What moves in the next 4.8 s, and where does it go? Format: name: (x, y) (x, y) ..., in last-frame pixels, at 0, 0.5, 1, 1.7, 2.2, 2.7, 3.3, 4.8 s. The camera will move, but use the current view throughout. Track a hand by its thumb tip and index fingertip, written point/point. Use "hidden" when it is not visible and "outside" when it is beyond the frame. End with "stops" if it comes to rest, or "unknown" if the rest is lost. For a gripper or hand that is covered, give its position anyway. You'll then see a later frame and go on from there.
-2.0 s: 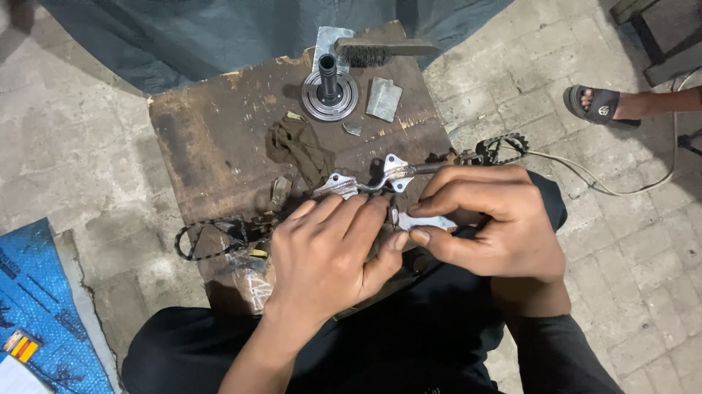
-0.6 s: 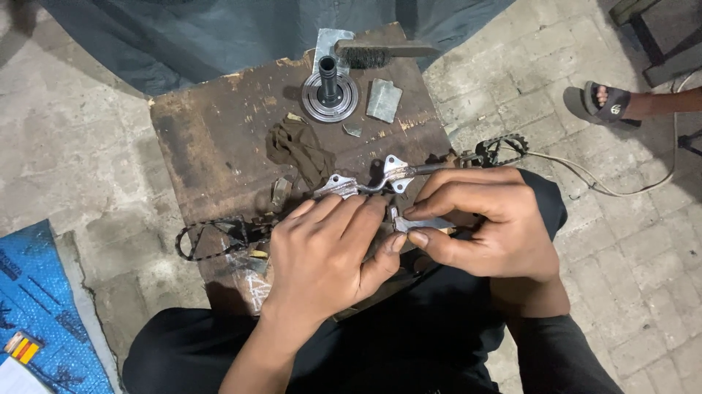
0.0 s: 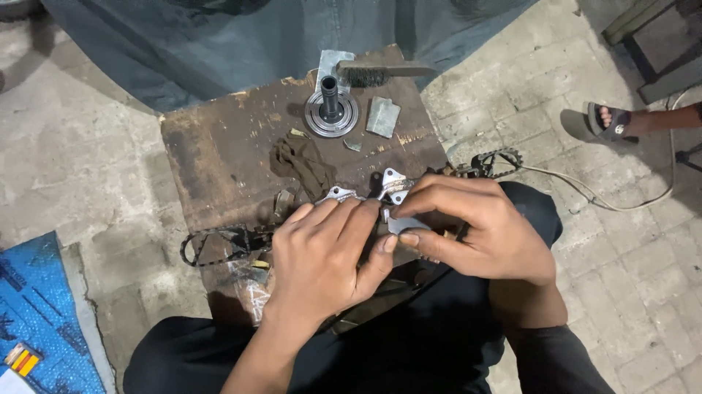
left hand: (390, 230)/(375, 204) (383, 225)/(370, 201) (380, 224)/(374, 196) (377, 220)/(372, 205) (375, 216)/(372, 203) (374, 220)/(372, 206) stops
right hand: (404, 243)/(403, 221) (403, 235)/(408, 221) (401, 238)/(410, 223) (402, 230)/(414, 225) (404, 231)/(415, 230) (402, 240)/(407, 227) (402, 236)/(409, 227) (405, 246)/(413, 233)

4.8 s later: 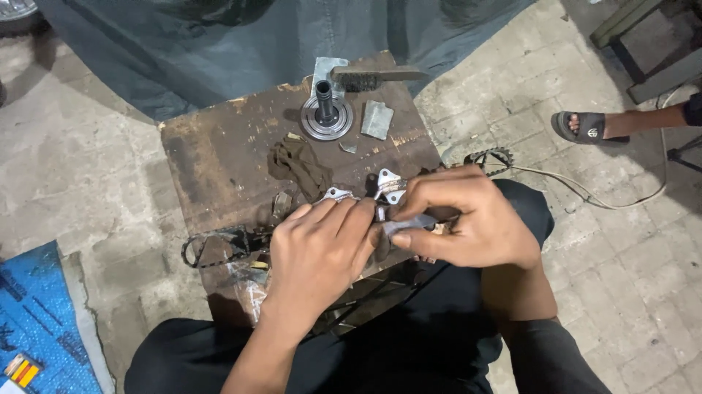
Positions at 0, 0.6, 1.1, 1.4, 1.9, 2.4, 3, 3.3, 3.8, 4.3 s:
flat grey metal plate with a hole: (409, 224) (408, 210) (409, 208) (408, 209) (408, 210) (408, 203) (408, 218) (409, 215) stops
right hand: (400, 241)/(407, 228) (398, 226)/(405, 213) (398, 222)/(407, 211) (396, 224)/(405, 220) (396, 228)/(402, 218) (393, 218)/(401, 212) (397, 236)/(405, 228) (398, 232)/(406, 227) stops

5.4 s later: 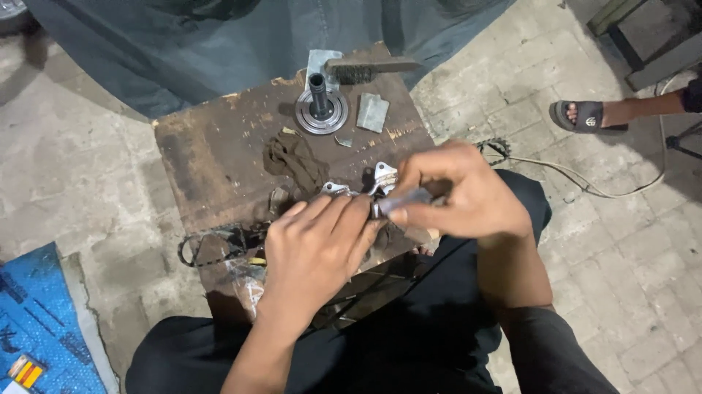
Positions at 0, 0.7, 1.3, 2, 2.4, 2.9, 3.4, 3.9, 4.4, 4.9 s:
right hand: (393, 216)/(404, 211) (390, 217)/(395, 208) (394, 219)/(405, 214) (394, 225)/(400, 218) (394, 229)/(400, 219) stops

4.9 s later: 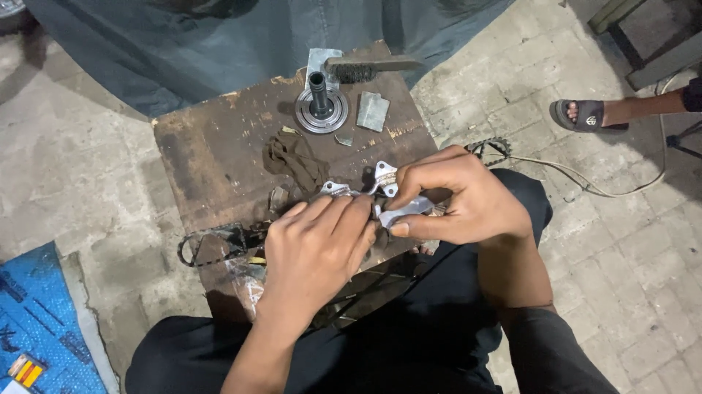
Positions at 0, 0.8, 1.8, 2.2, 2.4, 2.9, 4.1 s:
right hand: (394, 233)/(403, 218) (394, 233)/(403, 218) (394, 227)/(404, 214) (398, 234)/(409, 220) (396, 234)/(407, 218) (396, 235)/(404, 221) (386, 208)/(378, 194)

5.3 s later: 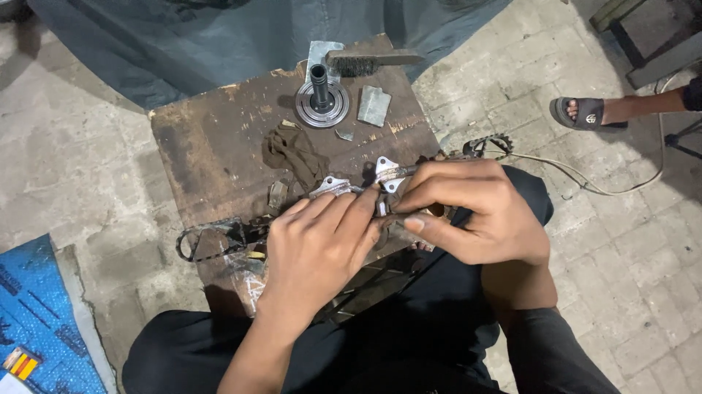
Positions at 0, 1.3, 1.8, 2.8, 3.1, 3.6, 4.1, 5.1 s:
flat grey metal plate with a hole: (408, 217) (406, 217) (406, 217) (408, 221) (409, 220) (405, 214) (409, 217) (433, 179)
left hand: (373, 216)/(368, 185) (394, 225)/(373, 182) (391, 224)/(371, 179) (395, 226)/(374, 186) (393, 225)/(374, 191) (390, 220)/(371, 194) (396, 223)/(372, 193) (394, 218)/(368, 192)
right hand: (404, 225)/(403, 214) (407, 230)/(399, 208) (408, 231)/(397, 211) (413, 234)/(398, 214) (413, 233)/(397, 214) (403, 227)/(394, 212) (409, 230)/(394, 213) (432, 194)/(440, 175)

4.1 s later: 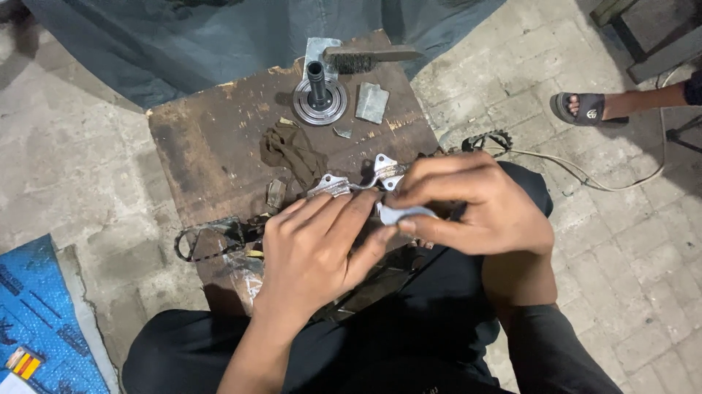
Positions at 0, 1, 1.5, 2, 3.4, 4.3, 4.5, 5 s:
flat grey metal plate with a hole: (406, 213) (430, 175) (431, 159) (401, 199) (397, 216) (393, 211) (396, 217) (395, 218)
left hand: (393, 220)/(369, 190) (391, 214)/(365, 189) (371, 199)/(362, 182) (379, 214)/(362, 185) (382, 222)/(364, 191) (373, 217)/(364, 193) (382, 226)/(364, 194) (379, 227)/(365, 194)
right hand: (407, 227)/(391, 210) (430, 191)/(437, 171) (416, 179)/(414, 165) (396, 202)/(380, 193) (391, 227)/(380, 205) (388, 220)/(376, 202) (393, 228)/(379, 206) (392, 227)/(376, 206)

